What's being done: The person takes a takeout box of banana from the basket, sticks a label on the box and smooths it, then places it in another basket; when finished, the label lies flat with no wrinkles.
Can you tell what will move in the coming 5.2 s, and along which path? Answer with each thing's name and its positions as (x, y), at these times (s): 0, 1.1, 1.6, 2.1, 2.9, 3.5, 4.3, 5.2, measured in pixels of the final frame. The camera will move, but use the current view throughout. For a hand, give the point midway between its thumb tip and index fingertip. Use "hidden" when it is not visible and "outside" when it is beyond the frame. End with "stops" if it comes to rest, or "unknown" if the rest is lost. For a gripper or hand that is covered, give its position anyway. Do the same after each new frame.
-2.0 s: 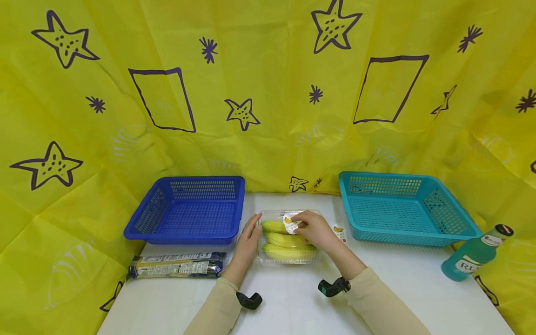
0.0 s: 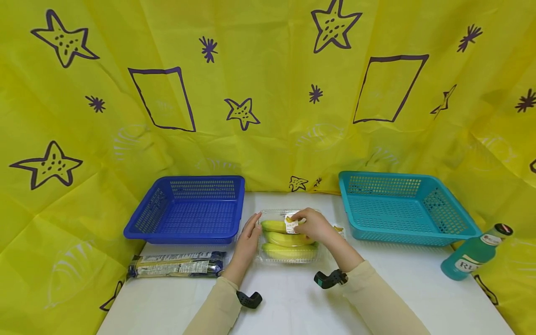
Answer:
left hand: (264, 218) (275, 213) (288, 214) (292, 218) (290, 216) (290, 214) (289, 212) (281, 204)
right hand: (296, 226) (302, 216) (301, 215) (301, 219) (299, 218) (299, 215) (299, 214) (311, 205)

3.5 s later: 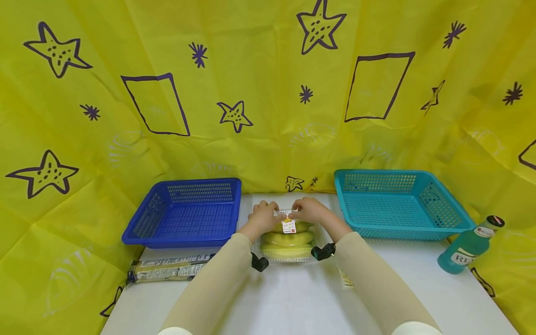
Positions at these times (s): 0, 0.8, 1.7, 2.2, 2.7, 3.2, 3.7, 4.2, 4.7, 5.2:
clear plastic box of bananas: (287, 237) (287, 237) (287, 237) (287, 237) (287, 237) (287, 237) (287, 237) (287, 237) (287, 235) (292, 227)
white banana sticker label: (289, 224) (288, 223) (288, 223) (288, 223) (288, 223) (288, 223) (288, 223) (288, 223) (289, 221) (293, 213)
left hand: (286, 214) (285, 212) (276, 204) (265, 207) (257, 216) (257, 220) (258, 223) unknown
right hand: (295, 215) (295, 214) (306, 204) (318, 208) (328, 215) unknown

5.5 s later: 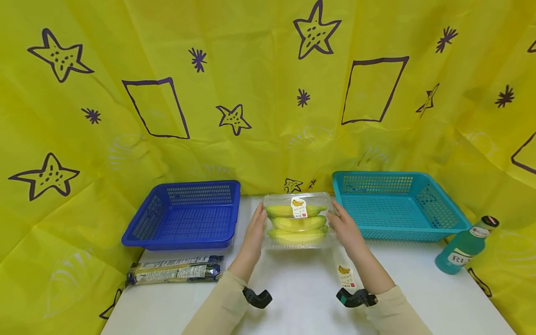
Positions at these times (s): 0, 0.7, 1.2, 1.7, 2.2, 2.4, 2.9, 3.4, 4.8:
clear plastic box of bananas: (297, 221) (321, 209) (334, 202) (353, 194) (367, 193) (373, 192) (377, 199) (378, 203) (376, 206)
white banana sticker label: (299, 207) (324, 194) (336, 188) (355, 180) (369, 178) (375, 177) (378, 186) (378, 188) (379, 197)
left hand: (267, 206) (290, 192) (306, 188) (324, 183) (340, 183) (346, 183) (355, 190) (362, 194) (356, 208)
right hand: (336, 206) (362, 193) (381, 188) (406, 185) (417, 179) (425, 179) (431, 188) (423, 190) (411, 188)

